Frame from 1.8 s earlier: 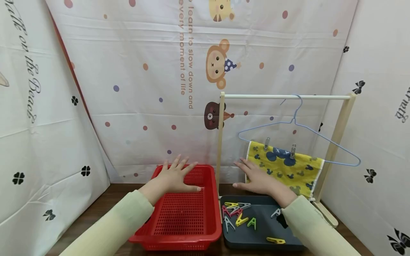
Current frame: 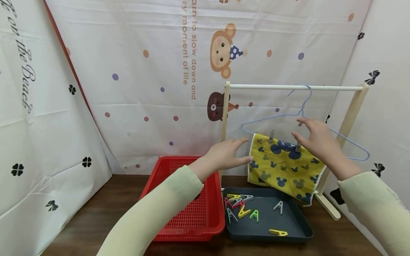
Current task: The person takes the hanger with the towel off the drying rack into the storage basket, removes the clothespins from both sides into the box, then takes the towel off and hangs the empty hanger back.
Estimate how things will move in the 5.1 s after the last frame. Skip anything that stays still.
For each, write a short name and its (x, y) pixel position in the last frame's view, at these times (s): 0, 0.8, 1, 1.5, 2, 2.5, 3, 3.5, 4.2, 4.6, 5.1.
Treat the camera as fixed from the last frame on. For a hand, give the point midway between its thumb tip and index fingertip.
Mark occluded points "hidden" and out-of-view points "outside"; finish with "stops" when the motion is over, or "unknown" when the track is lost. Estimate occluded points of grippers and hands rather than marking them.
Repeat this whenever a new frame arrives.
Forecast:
blue wire hanger: (302, 115) (302, 115) (302, 115) (304, 115) (309, 109) (309, 106) (302, 111) (283, 111) (255, 114) (243, 116) (221, 111)
yellow patterned towel: (284, 168) (284, 168) (286, 168) (291, 168) (293, 165) (291, 163) (287, 177) (269, 186) (242, 189) (235, 192) (213, 184)
gray clothespin: (272, 136) (272, 136) (272, 136) (274, 136) (277, 132) (274, 128) (267, 141) (248, 146) (221, 148) (210, 149) (189, 144)
gray clothespin: (299, 144) (299, 144) (299, 144) (302, 144) (306, 139) (304, 136) (301, 146) (283, 149) (256, 154) (245, 156) (223, 151)
left hand: (253, 150) (262, 149) (264, 149) (263, 149) (249, 137) (238, 138) (233, 130) (233, 125) (213, 127) (198, 125) (176, 121)
right hand: (298, 127) (324, 119) (323, 126) (327, 124) (334, 118) (334, 115) (329, 120) (307, 119) (277, 126) (265, 131) (256, 135)

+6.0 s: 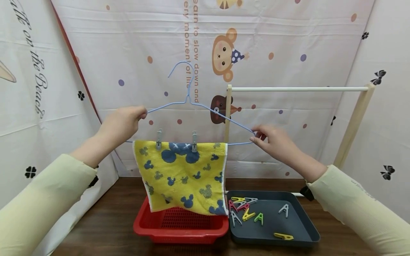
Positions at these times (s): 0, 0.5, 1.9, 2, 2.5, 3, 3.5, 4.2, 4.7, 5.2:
blue wire hanger: (188, 104) (183, 115) (196, 159) (195, 160) (192, 165) (191, 169) (189, 171) (187, 176) stops
yellow patterned towel: (182, 175) (174, 183) (182, 210) (182, 211) stops
gray clothespin: (159, 140) (154, 148) (171, 189) (171, 191) (170, 193) (169, 194) (168, 196) (166, 198) stops
gray clothespin: (194, 142) (187, 151) (200, 191) (200, 193) (198, 194) (198, 194) (197, 194) stops
left hand: (144, 116) (139, 125) (163, 173) (163, 175) (159, 180) (160, 183) (159, 185) (158, 190) stops
right hand: (253, 136) (253, 138) (275, 160) (275, 161) (274, 164) (275, 167) (269, 178) (253, 202) (256, 206) (257, 207)

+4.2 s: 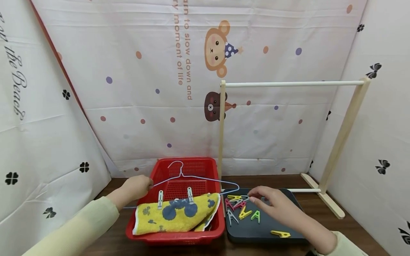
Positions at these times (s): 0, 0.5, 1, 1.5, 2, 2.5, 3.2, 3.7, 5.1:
left hand: (151, 192) (151, 193) (151, 192) (163, 190) (163, 201) (164, 204) (162, 205) (161, 202) (163, 193)
right hand: (249, 202) (252, 205) (253, 206) (253, 206) (254, 207) (255, 207) (256, 209) (256, 209) (256, 205)

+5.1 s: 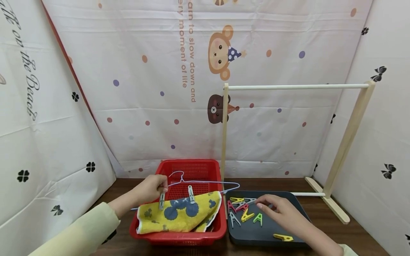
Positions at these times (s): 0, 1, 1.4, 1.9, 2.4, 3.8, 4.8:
gray clothespin: (162, 200) (161, 190) (159, 184) (164, 169) (184, 158) (227, 175) (244, 178)
left hand: (166, 193) (164, 183) (161, 176) (165, 163) (182, 155) (227, 178) (207, 178)
right hand: (257, 207) (257, 207) (257, 208) (258, 206) (253, 200) (227, 179) (244, 183)

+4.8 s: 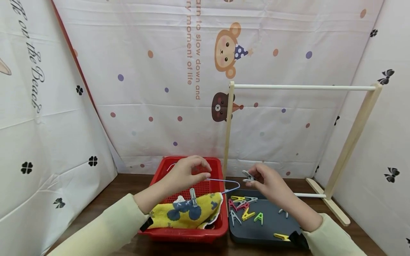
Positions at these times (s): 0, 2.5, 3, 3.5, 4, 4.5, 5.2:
blue wire hanger: (182, 180) (182, 180) (182, 180) (182, 180) (184, 180) (184, 183) (185, 188)
gray clothespin: (248, 177) hidden hidden (268, 205) stops
gray clothespin: (193, 197) (194, 199) (194, 199) (194, 200) (194, 200) (195, 193) (195, 188)
left hand: (211, 176) (197, 194) (197, 195) (196, 195) (196, 195) (198, 189) (198, 185)

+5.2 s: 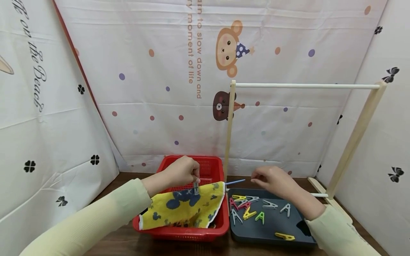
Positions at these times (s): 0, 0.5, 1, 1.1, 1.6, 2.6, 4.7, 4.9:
gray clothespin: (196, 187) (196, 183) (206, 173) (211, 173) (230, 170) (241, 164) hidden hidden
left hand: (199, 184) (198, 180) (206, 171) (210, 171) (228, 176) (223, 162) (171, 192) (168, 196)
right hand: (253, 184) (252, 185) (245, 182) (242, 180) (231, 174) (242, 168) unknown

